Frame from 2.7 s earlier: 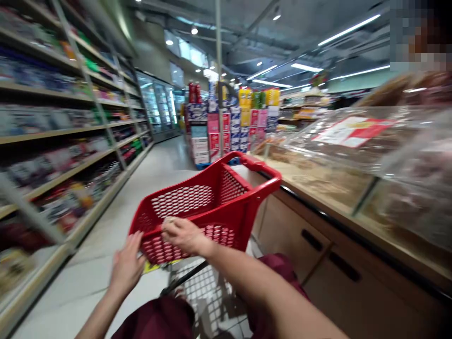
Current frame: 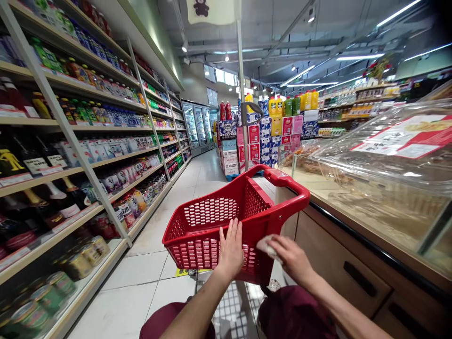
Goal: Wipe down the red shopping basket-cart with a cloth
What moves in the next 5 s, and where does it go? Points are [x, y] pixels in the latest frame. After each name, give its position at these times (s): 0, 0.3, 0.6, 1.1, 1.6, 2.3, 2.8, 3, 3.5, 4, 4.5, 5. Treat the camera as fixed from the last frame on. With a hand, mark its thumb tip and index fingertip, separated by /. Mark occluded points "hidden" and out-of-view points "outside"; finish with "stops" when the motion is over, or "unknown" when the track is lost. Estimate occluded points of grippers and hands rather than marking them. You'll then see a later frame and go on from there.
small white cloth: [266, 245] [291, 202] [294, 198] [261, 226] [237, 246] [196, 259] [175, 253] [195, 237] [228, 223] [262, 206] [277, 196] [287, 193]
left hand: [236, 246]/[242, 221] [238, 247]/[244, 221] [238, 248]/[244, 222] [234, 255]/[239, 229] [214, 256]/[219, 232] [178, 267]/[180, 242] [165, 268]/[164, 245] [182, 259]/[184, 236] [213, 254]/[220, 229] [226, 247]/[230, 222] [226, 251]/[229, 224] [229, 253]/[230, 224]
right hand: [279, 241]/[268, 235] [299, 217]/[291, 205] [301, 217]/[293, 204] [270, 235]/[262, 228] [239, 246]/[234, 241] [194, 261]/[191, 257] [178, 260]/[175, 254] [200, 235]/[199, 233] [232, 230]/[226, 225] [271, 214]/[264, 207] [275, 204]/[273, 198] [283, 200]/[282, 195]

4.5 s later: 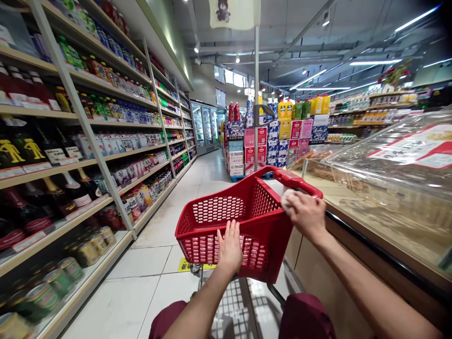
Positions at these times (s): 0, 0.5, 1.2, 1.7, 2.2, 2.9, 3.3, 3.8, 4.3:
small white cloth: [287, 200] [298, 197] [276, 207] [289, 202] [287, 201] [278, 208] [269, 212] [275, 210] [273, 206]
left hand: [234, 251]/[238, 224] [236, 253]/[238, 224] [237, 252]/[240, 225] [240, 253]/[241, 225] [243, 251]/[242, 226] stops
right hand: [286, 207]/[284, 201] [294, 203]/[293, 199] [279, 210]/[276, 205] [285, 207]/[283, 202] [285, 210]/[282, 204] [284, 214]/[277, 207] [277, 221]/[270, 214] [282, 217]/[272, 213] [274, 215]/[272, 214]

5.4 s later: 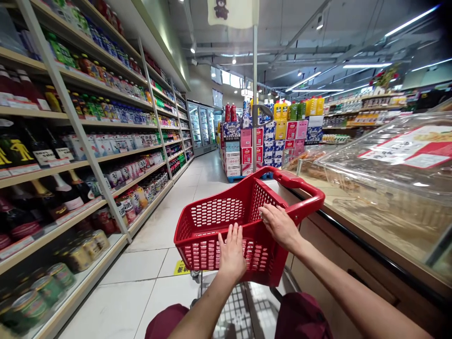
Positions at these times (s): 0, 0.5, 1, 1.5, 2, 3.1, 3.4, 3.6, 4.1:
small white cloth: [264, 214] [258, 221] [261, 216] [253, 220] [259, 217] [229, 229] [201, 234] [215, 226] [219, 231]
left hand: [240, 254]/[241, 227] [239, 256]/[242, 229] [240, 255]/[240, 229] [243, 255]/[243, 229] [242, 255]/[240, 229] [224, 234]/[230, 223] [198, 237]/[204, 226] [210, 238]/[219, 224] [216, 240]/[217, 223]
right hand: [272, 215]/[264, 206] [255, 222]/[256, 223] [265, 220]/[259, 217] [265, 228]/[256, 224] [267, 224]/[260, 219] [254, 230]/[246, 217] [255, 229]/[247, 219] [251, 227]/[245, 219] [251, 228]/[246, 221]

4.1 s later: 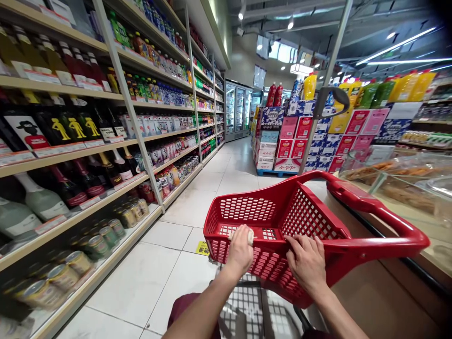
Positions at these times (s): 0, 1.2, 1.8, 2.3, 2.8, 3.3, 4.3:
red shopping basket-cart: [286, 234] [281, 229] [282, 228] [279, 227] stops
small white cloth: [250, 236] [216, 227] [245, 228] [271, 230] [301, 228] [314, 228] [259, 227]
left hand: [245, 245]/[249, 227] [219, 235]/[223, 223] [240, 237]/[249, 225] [261, 240]/[271, 228] [293, 239]/[303, 228] [310, 239]/[318, 228] [248, 237]/[259, 226]
right hand: [292, 247]/[286, 236] [287, 247]/[281, 233] [300, 239]/[297, 229] [300, 240]/[295, 229] [324, 238]/[320, 223] [328, 239]/[323, 224] [285, 240]/[278, 228]

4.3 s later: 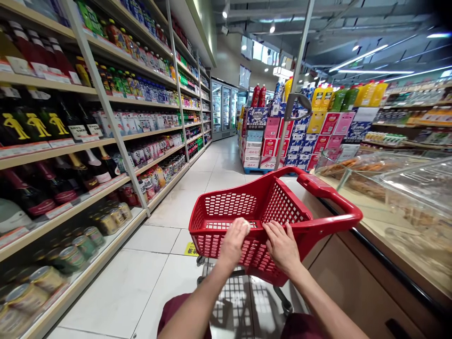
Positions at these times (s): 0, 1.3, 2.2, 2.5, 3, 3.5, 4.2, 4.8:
red shopping basket-cart: [261, 223] [261, 222] [264, 218] [264, 219] [258, 211] [259, 207] [254, 211] [257, 210]
small white cloth: [244, 226] [219, 226] [203, 227] [213, 228] [232, 235] [261, 243] [223, 224] [249, 236]
left hand: [234, 236]/[245, 225] [220, 232]/[226, 222] [200, 235]/[207, 225] [214, 234]/[220, 226] [228, 246]/[235, 235] [252, 253]/[259, 244] [226, 235]/[235, 226] [240, 245]/[249, 236]

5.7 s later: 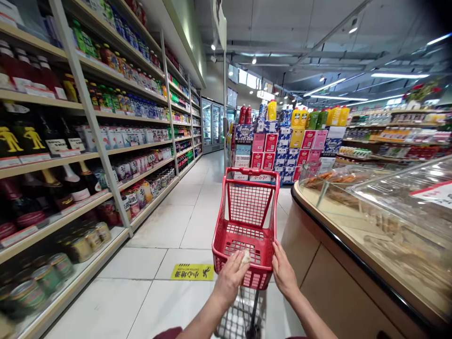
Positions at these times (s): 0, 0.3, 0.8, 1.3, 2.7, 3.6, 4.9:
small white cloth: [245, 256] [234, 254] [246, 256] [247, 253] [230, 245] [226, 243] [269, 253]
left hand: [236, 266]/[245, 257] [235, 262]/[244, 250] [242, 268]/[251, 255] [240, 266]/[250, 254] [233, 260]/[242, 247] [227, 261]/[236, 246] [224, 269]/[233, 252]
right hand: [273, 255]/[271, 240] [276, 256]/[273, 241] [277, 256]/[275, 241] [279, 257]/[276, 241] [277, 257]/[274, 240] [281, 257]/[278, 242] [270, 269]/[259, 256]

